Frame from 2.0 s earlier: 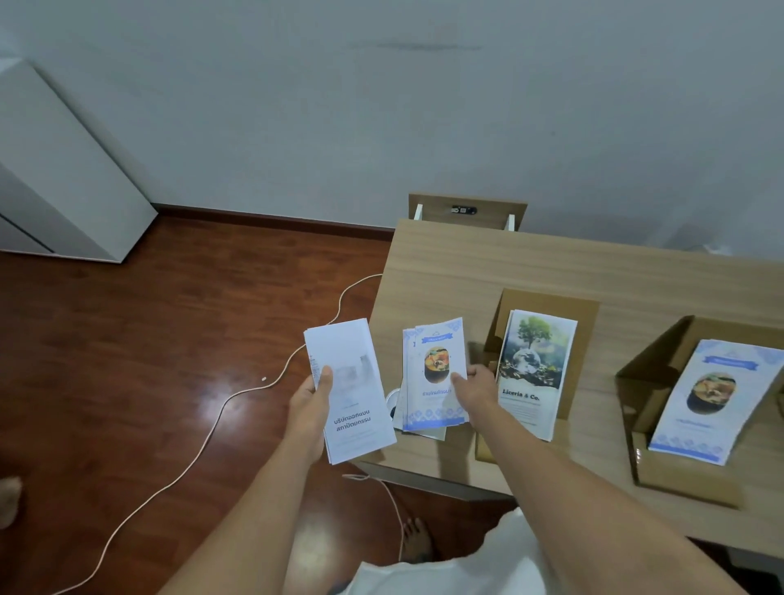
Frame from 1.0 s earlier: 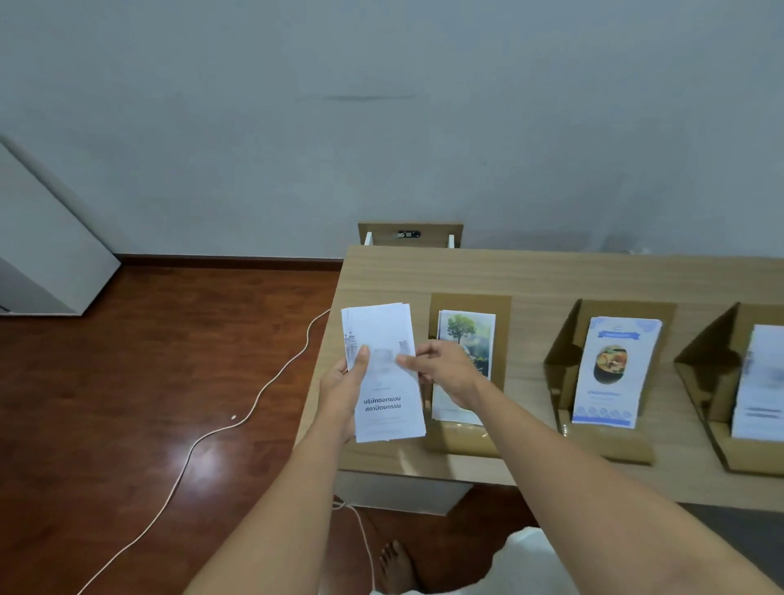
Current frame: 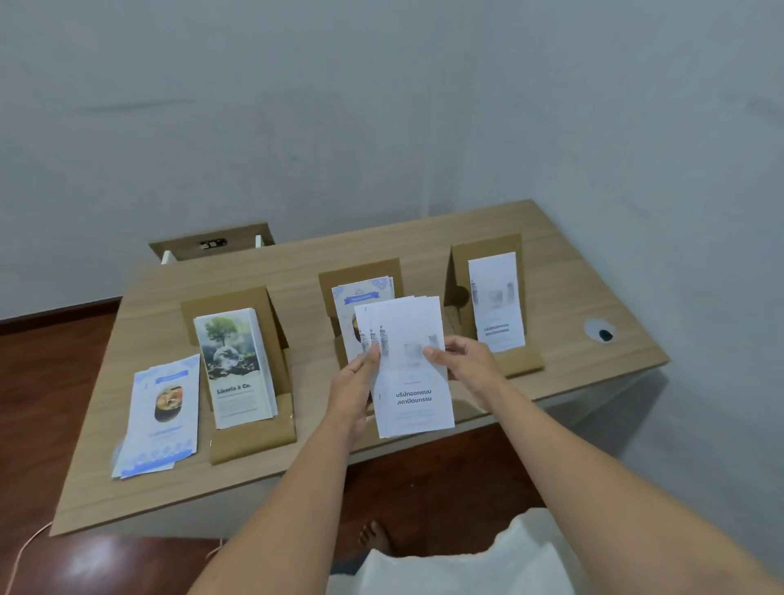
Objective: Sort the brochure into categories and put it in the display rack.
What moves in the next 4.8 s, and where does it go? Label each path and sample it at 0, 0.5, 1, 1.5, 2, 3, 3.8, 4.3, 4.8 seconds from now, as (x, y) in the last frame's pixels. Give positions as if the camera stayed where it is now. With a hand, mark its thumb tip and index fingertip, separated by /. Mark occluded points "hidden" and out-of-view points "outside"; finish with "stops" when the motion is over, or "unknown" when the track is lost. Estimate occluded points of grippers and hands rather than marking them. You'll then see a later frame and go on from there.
stack of white brochures: (408, 366) (440, 339) (479, 331) (472, 315) (458, 328) (459, 335) (458, 321) (352, 360) (175, 418)
white brochure: hidden (461, 338) (503, 323) (503, 307) (502, 284) (494, 302) stops
left hand: (380, 348)/(389, 351) (430, 312)/(440, 320) (477, 307)/(480, 312) (468, 296)/(473, 301) (444, 314)/(449, 317) (443, 324)/(448, 326) (440, 307)/(446, 312) (328, 350)/(340, 351) (150, 424)/(153, 418)
right hand: (425, 353)/(427, 350) (476, 312)/(468, 319) (512, 296)/(513, 306) (518, 283)/(515, 291) (522, 271)/(525, 274) (511, 298)/(520, 292) (486, 285)/(484, 304) (375, 342)/(380, 357) (198, 399)/(206, 410)

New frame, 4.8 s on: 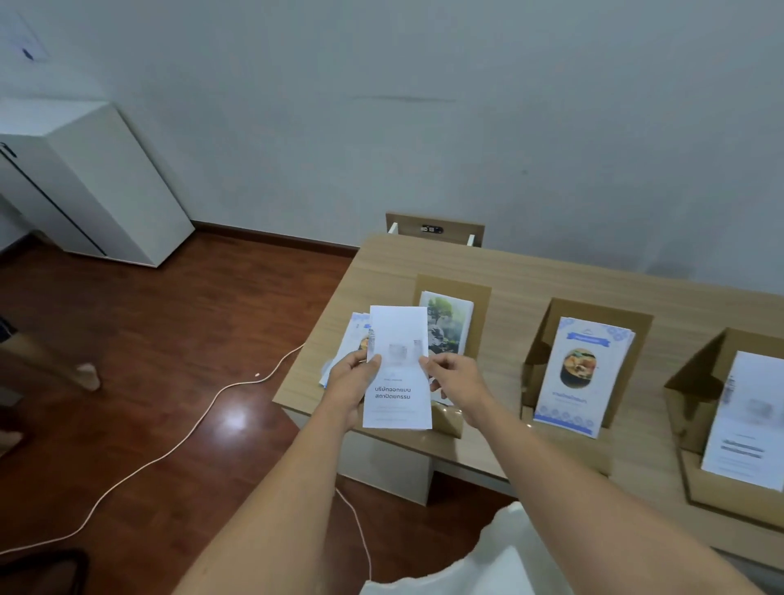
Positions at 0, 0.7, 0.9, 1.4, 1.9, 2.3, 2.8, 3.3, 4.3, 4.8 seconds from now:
stack of white brochures: (398, 367) (349, 346) (355, 346) (355, 352) (351, 361) (353, 301) (356, 287) (356, 285) (361, 291) (357, 296)
bunch of blue food brochures: (349, 346) (349, 346) (349, 346) (376, 346) hidden hidden hidden hidden hidden hidden
left hand: (380, 362)/(380, 357) (335, 349)/(338, 342) (344, 349)/(342, 346) (340, 343)/(344, 339) (342, 351)/(345, 345) (342, 298)/(344, 294) (346, 274)/(345, 275) (343, 271)/(342, 275) (347, 293)/(351, 288) (338, 297)/(343, 298)
right hand: (421, 361)/(424, 373) (371, 349)/(370, 345) (368, 349)/(369, 347) (370, 349)/(393, 347) (361, 354)/(378, 359) (370, 298)/(370, 306) (374, 280)/(374, 279) (374, 283)/(370, 287) (375, 296)/(375, 292) (367, 300)/(371, 297)

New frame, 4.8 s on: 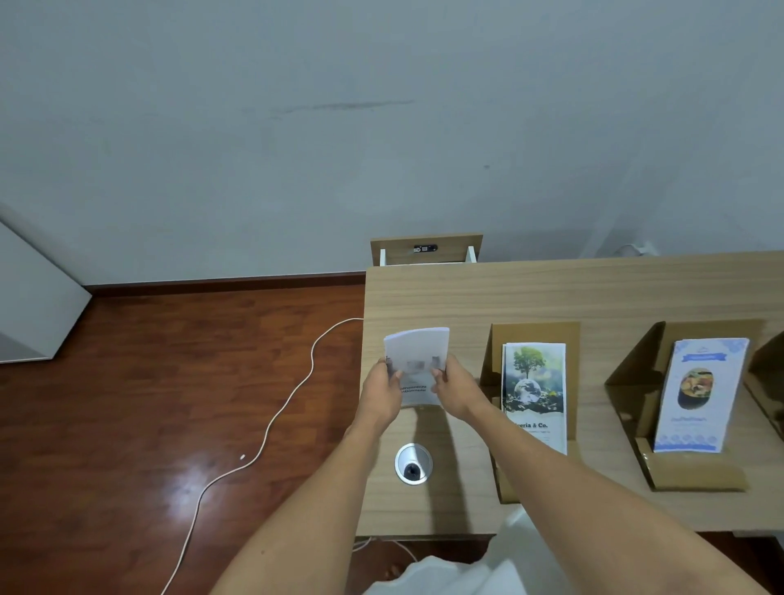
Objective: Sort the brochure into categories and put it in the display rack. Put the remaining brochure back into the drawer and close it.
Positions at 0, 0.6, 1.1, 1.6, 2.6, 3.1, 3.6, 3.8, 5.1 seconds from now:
stack of white brochures: (416, 366) (382, 397) (312, 408) (238, 367) (300, 214) (337, 182) (403, 169) (423, 170) (469, 222)
left hand: (395, 374)/(397, 371) (359, 391)/(358, 387) (289, 406)/(291, 397) (218, 355)/(226, 350) (290, 207)/(295, 205) (331, 173)/(336, 174) (399, 160)/(405, 161) (419, 159)/(425, 162) (482, 218)/(480, 223)
right hand: (435, 369)/(431, 361) (395, 369)/(386, 371) (317, 385)/(315, 393) (252, 350)/(247, 358) (311, 203)/(308, 210) (348, 176)/(344, 181) (415, 164)/(410, 171) (435, 166)/(430, 174) (465, 228)/(466, 224)

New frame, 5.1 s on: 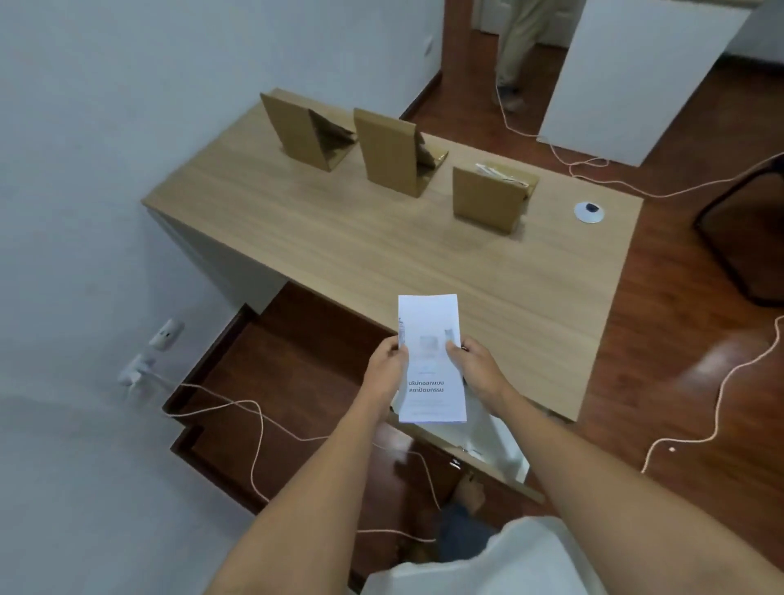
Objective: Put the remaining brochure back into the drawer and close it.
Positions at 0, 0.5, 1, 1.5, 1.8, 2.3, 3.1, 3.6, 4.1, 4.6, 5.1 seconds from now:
stack of white brochures: (430, 357) (439, 332) (426, 330) (431, 401) (422, 411) (440, 406) (431, 394) (425, 387) (423, 365) (423, 365) hidden
white drawer with wooden front: (472, 447) (472, 447) (472, 447) (472, 447) (472, 447) (472, 447) (472, 447) (472, 447) (458, 404) (462, 389) (465, 372)
left hand: (410, 350)/(418, 346) (417, 323)/(428, 322) (420, 305)/(422, 316) (429, 306)/(436, 285) (436, 306)/(434, 272) stops
right hand: (446, 344)/(440, 351) (457, 328)/(450, 338) (452, 339)/(447, 337) (456, 413)/(447, 409) (447, 418)/(438, 420) (467, 402)/(459, 407) (455, 401)/(459, 402) (443, 405)/(447, 411) (382, 417)/(419, 377) (409, 391)/(454, 346) (434, 365)/(470, 323)

